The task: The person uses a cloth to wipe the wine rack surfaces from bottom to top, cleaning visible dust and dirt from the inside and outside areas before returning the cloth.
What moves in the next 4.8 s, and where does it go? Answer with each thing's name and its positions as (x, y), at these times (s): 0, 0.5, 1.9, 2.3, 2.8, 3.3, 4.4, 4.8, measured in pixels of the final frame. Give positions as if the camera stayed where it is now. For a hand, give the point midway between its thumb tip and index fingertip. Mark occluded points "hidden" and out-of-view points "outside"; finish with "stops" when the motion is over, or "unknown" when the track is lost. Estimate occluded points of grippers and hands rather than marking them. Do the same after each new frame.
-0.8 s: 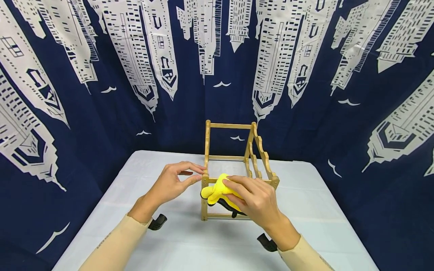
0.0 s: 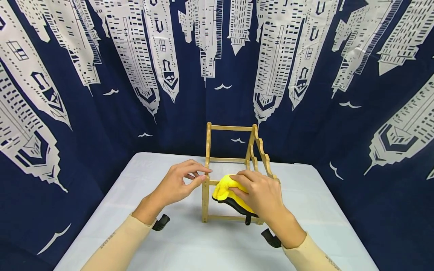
yellow cloth with black edge: (233, 195) (260, 197) (248, 191) (275, 196) (265, 201) (261, 218) (267, 198) (273, 199)
right hand: (235, 183) (262, 184) (256, 179) (286, 180) (276, 191) (270, 211) (279, 188) (287, 189)

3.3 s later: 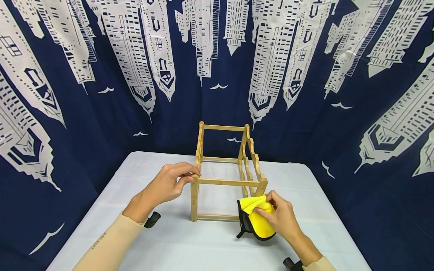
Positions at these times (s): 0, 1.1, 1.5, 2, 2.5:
yellow cloth with black edge: (256, 216) (262, 195) (268, 197) (285, 194) (301, 200)
right hand: (265, 208) (273, 186) (281, 187) (298, 183) (308, 185)

